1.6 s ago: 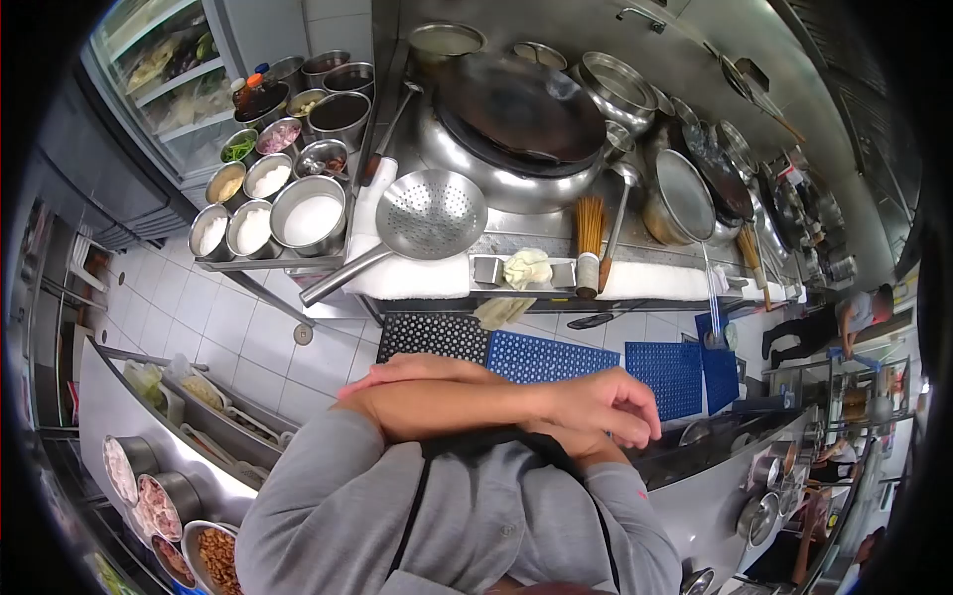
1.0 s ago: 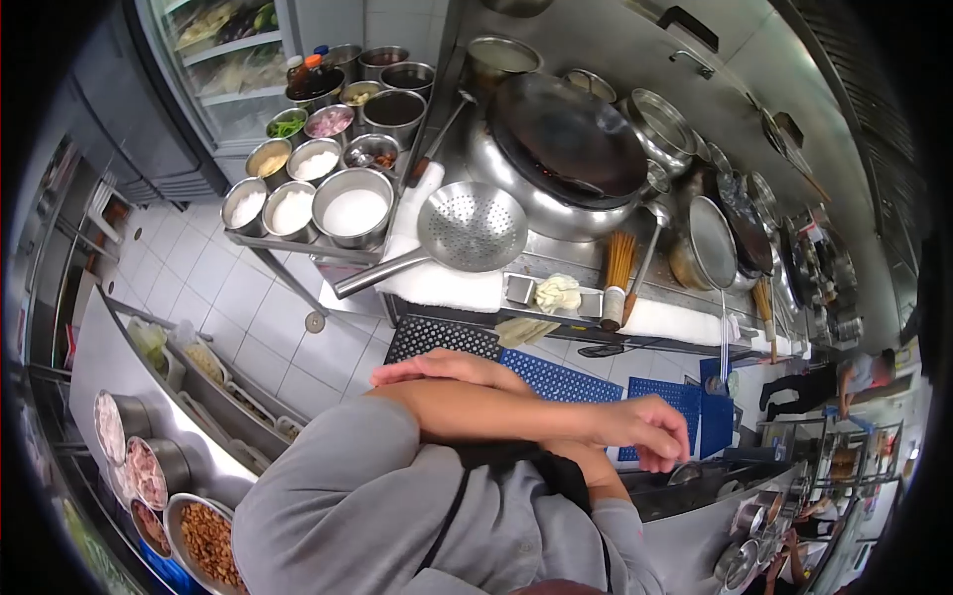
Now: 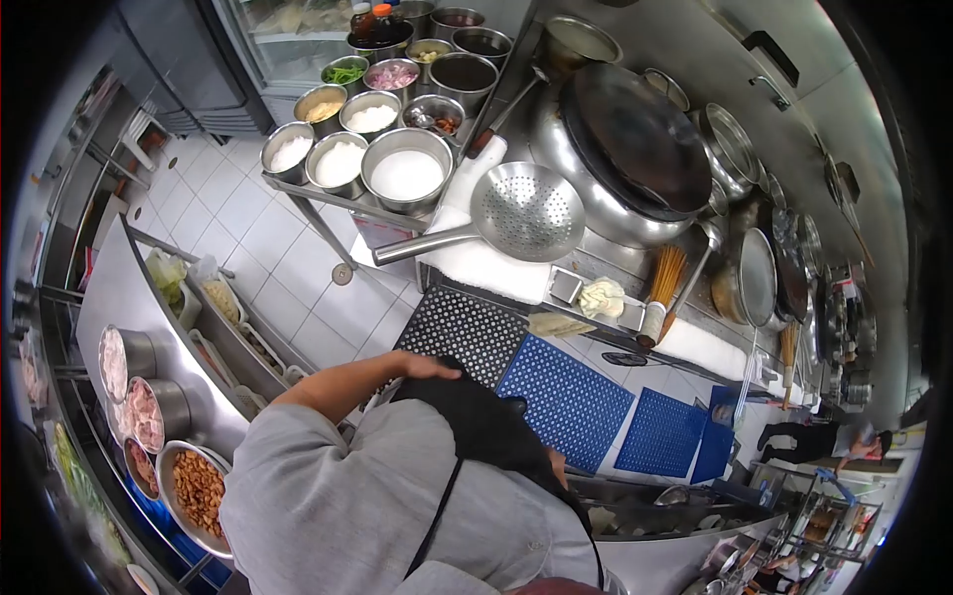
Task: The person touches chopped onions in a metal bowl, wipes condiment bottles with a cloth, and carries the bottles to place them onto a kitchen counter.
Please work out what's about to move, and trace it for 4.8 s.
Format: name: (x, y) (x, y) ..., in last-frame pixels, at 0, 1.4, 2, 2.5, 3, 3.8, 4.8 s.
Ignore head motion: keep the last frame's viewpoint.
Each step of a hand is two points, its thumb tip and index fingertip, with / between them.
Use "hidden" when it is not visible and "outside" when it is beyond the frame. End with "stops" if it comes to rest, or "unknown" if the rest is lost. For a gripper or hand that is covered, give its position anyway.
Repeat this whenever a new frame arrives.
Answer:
left hand: (461, 373)/(458, 381) (382, 402)/(380, 406) (332, 331)/(328, 329) (356, 355)/(353, 354) (345, 339)/(342, 338) (342, 341)/(338, 339) (338, 353)/(336, 353)
right hand: (539, 445)/(537, 449) (477, 335)/(473, 344) (458, 140)/(467, 144) (459, 111)/(461, 109) (468, 112)/(466, 114) (437, 115)/(439, 113) (429, 118)/(427, 112)

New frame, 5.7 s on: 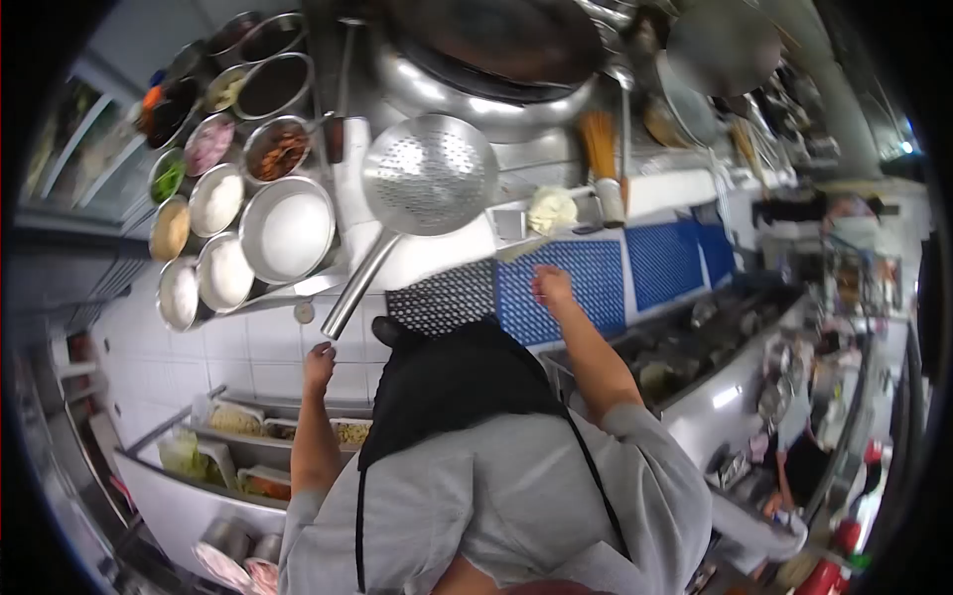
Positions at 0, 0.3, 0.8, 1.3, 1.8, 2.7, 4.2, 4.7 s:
metal bowl of chopped red onions: (210, 144) (210, 144) (210, 144) (212, 145) (189, 132) (466, 241) (473, 257) (466, 268)
yellowish stained towel: hidden (520, 249) (536, 271) (513, 254) stops
left hand: (334, 350)/(332, 346) (347, 361)/(343, 358) (182, 261)/(194, 260) (193, 165)/(185, 173) (170, 154)/(171, 166) (429, 249)/(421, 212) (435, 249)/(442, 239) (429, 247)/(440, 247)
right hand: (534, 269)/(533, 267) (534, 247)/(531, 248) (549, 259)/(547, 273) (539, 326)/(539, 330) (524, 311)/(522, 314) (523, 235)/(530, 207) (458, 268)/(452, 259) (485, 275)/(469, 259)

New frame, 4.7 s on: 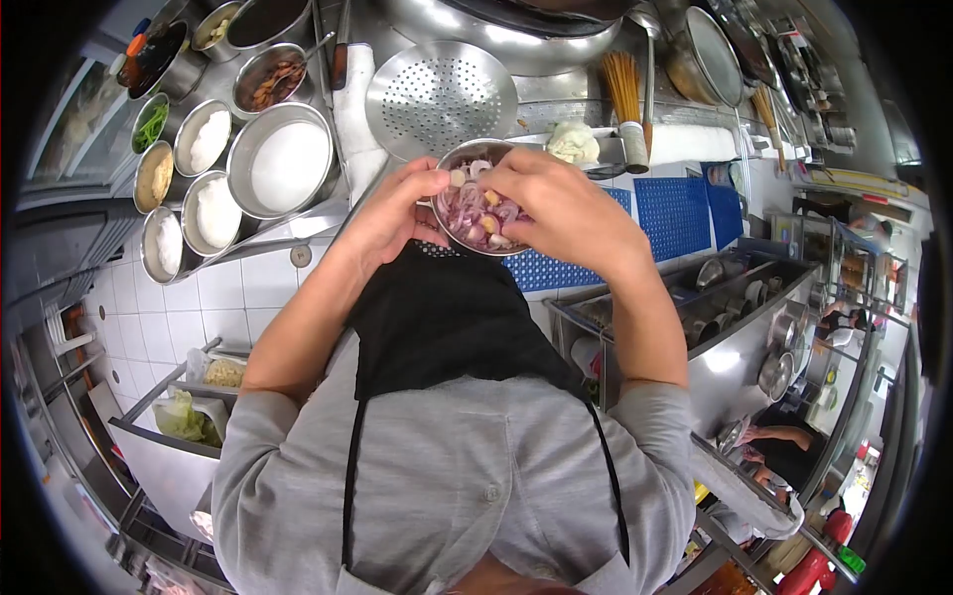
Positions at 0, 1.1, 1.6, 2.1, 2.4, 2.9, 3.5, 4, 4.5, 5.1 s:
metal bowl of chopped red onions: (485, 198) (303, 47) (181, 71) (211, 72) stops
yellowish stained towel: (531, 190) (531, 190) (531, 190) (531, 190) (535, 197) (541, 206) (555, 231) (547, 224) (545, 220) (535, 202)
left hand: (446, 170)/(457, 173) (235, 80)/(257, 65) (157, 80)/(164, 87) (179, 87)/(181, 90) (176, 91)/(175, 90) (227, 85)/(241, 58) (572, 246)/(561, 246) (554, 249)/(555, 247) (572, 273)/(563, 268) (155, 38)/(146, 38)
right hand: (511, 204)/(493, 186) (571, 144)/(571, 130) (557, 249)/(555, 248) (555, 212)/(556, 208) (557, 175)/(569, 166) (551, 188)/(552, 189) (560, 268)/(555, 257) (553, 298)/(553, 306) (566, 255)/(553, 252) (559, 312)/(562, 317)

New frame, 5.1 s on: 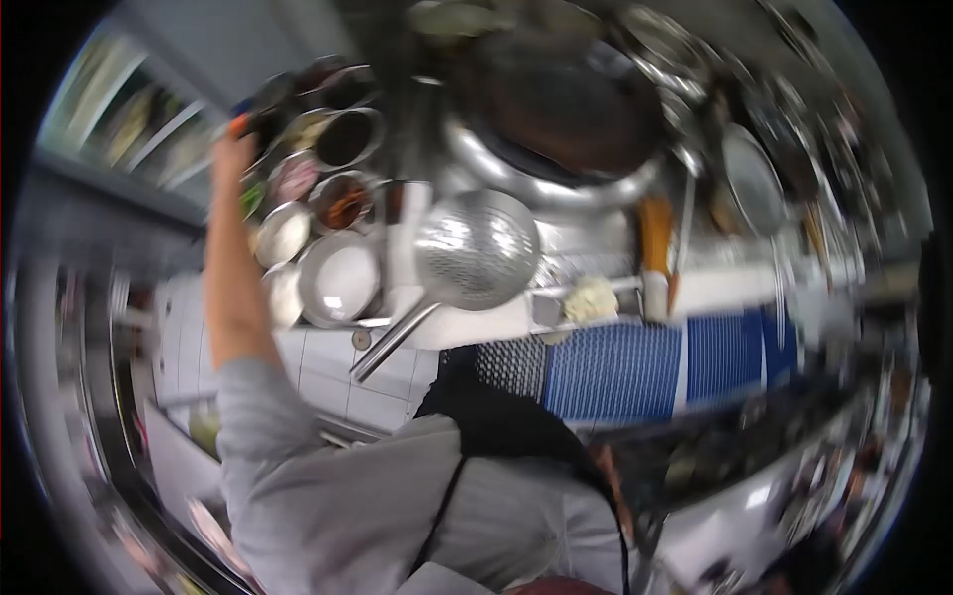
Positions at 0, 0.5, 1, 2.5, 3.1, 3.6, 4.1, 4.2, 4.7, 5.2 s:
dark sauce bottle with orange cap: (249, 132) hidden hidden (462, 241) (456, 236) (451, 231) (446, 245) stops
pale green cloth: (682, 474) (682, 474) (682, 474) (553, 273) (447, 241) (483, 200) (493, 271) (488, 281) (491, 289) (490, 322)
left hand: (252, 133)/(246, 126) (272, 127)/(271, 116) (362, 156)/(352, 142) (476, 239)/(462, 206) (467, 237)/(460, 214) (479, 248)/(459, 209) (452, 243)/(438, 210) (467, 268)/(459, 237) (490, 272)/(490, 261) (477, 287)/(471, 273)
right hand: (576, 447)/(579, 451) (573, 450)/(574, 456) (655, 449)/(654, 452) (567, 273)/(566, 239) (437, 196)/(445, 197) (487, 175)/(489, 177) (515, 229)/(518, 223) (510, 241)/(520, 238) (520, 270)/(534, 267) (521, 285)/(522, 295)

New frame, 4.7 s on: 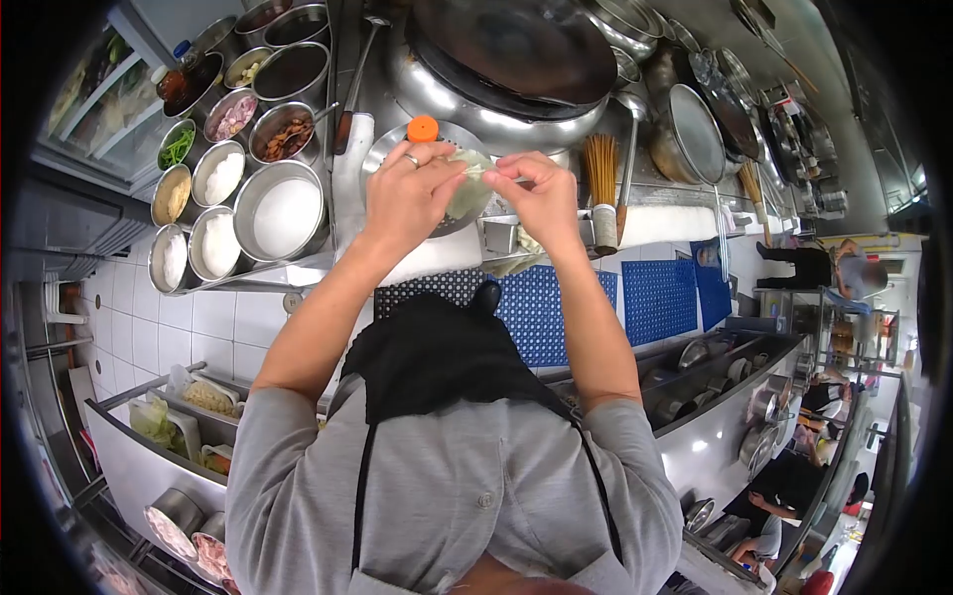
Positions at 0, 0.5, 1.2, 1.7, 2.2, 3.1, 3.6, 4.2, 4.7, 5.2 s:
dark sauce bottle with orange cap: (423, 135) (423, 135) (423, 135) (420, 149) (419, 174) (448, 172) (462, 141) (458, 172) (458, 135) (475, 100)
pale green cloth: (468, 186) (465, 222) (455, 213) (469, 147) (423, 135) (483, 127) (501, 145) (491, 119) (506, 102) (470, 165)
left hand: (459, 177)/(458, 166) (442, 196)/(438, 180) (453, 226)/(472, 189) (432, 177)/(408, 140) (447, 202)/(415, 162) (484, 208)/(462, 147) (486, 217)/(475, 151) (465, 228)/(470, 180) (400, 146)/(456, 153) (399, 141)/(456, 140)
right hand: (488, 177)/(502, 176) (491, 191)/(490, 204) (459, 216)/(445, 206) (449, 142)/(448, 138) (425, 106)/(431, 95) (459, 92)/(463, 80) (455, 134)/(483, 97) (487, 90)/(481, 67) (519, 58)/(505, 37) (436, 172)/(443, 142)

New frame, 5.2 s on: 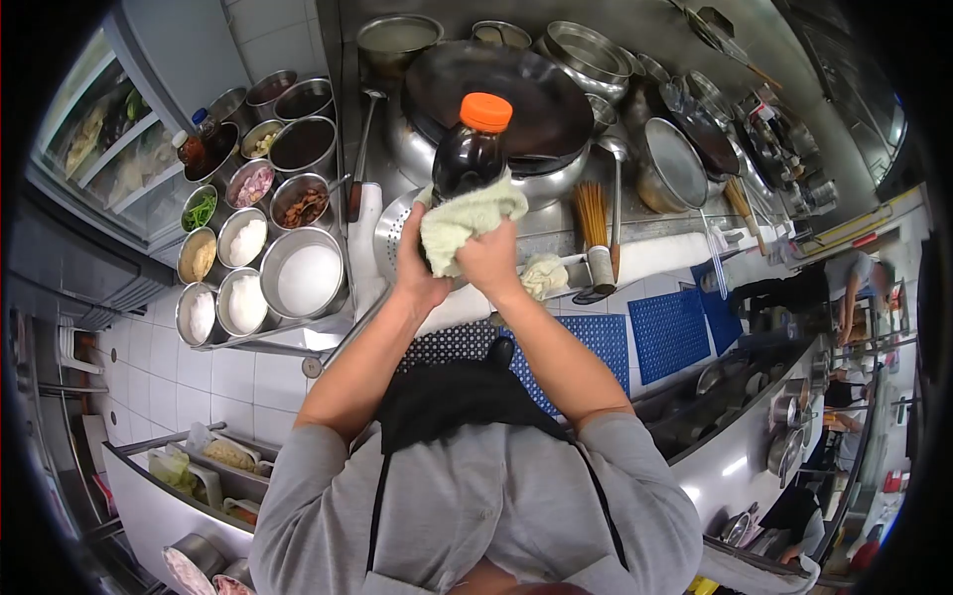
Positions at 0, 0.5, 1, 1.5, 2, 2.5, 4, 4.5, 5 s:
dark sauce bottle with orange cap: (468, 167) (482, 167) (489, 169) (492, 211) (475, 217) (471, 218) (530, 194) (576, 176) (630, 192)
pale green cloth: (468, 220) (477, 239) (493, 236) (475, 234) (475, 254) (478, 300) (498, 217) (541, 196) (581, 236)
left hand: (408, 206)/(456, 202) (433, 160)/(462, 158) (500, 144)/(500, 90) (511, 176)/(497, 165) (504, 160)/(482, 158) (481, 131)/(461, 135) (555, 159)/(529, 152) (593, 172)/(568, 171) (641, 162)/(622, 165)
right hand: (442, 231)/(445, 204) (450, 239)/(465, 212) (470, 239)/(478, 212) (458, 240)/(467, 193) (457, 244)/(452, 214) (510, 214)/(458, 227) (504, 217)/(513, 216) (512, 205)/(519, 182) (574, 278)/(566, 233)

